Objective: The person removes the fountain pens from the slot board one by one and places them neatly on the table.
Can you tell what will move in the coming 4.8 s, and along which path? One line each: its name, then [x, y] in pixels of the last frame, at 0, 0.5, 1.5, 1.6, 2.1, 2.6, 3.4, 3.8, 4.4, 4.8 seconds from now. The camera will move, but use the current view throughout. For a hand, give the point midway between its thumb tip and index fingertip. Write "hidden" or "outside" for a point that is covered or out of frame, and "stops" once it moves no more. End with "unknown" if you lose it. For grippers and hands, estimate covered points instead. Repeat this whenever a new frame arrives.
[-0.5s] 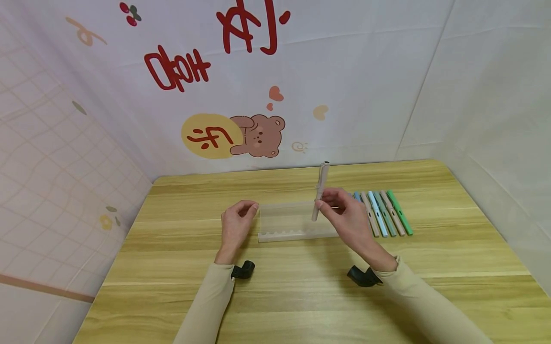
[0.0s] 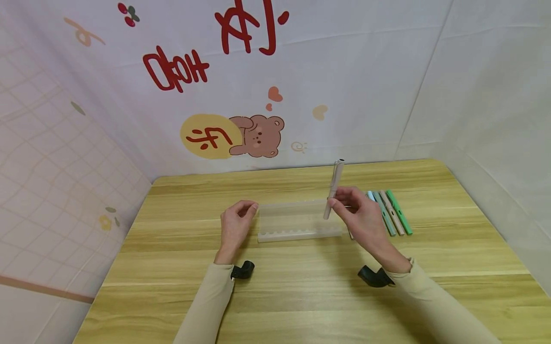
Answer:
pale beige fountain pen: [333, 189] [349, 187] [387, 182] [391, 182] [405, 182] [413, 185] [413, 192] [412, 198] [409, 205] [407, 209]
right hand: [333, 198] [348, 196] [386, 192] [390, 192] [405, 191] [415, 191] [417, 197] [415, 201] [413, 207] [411, 210]

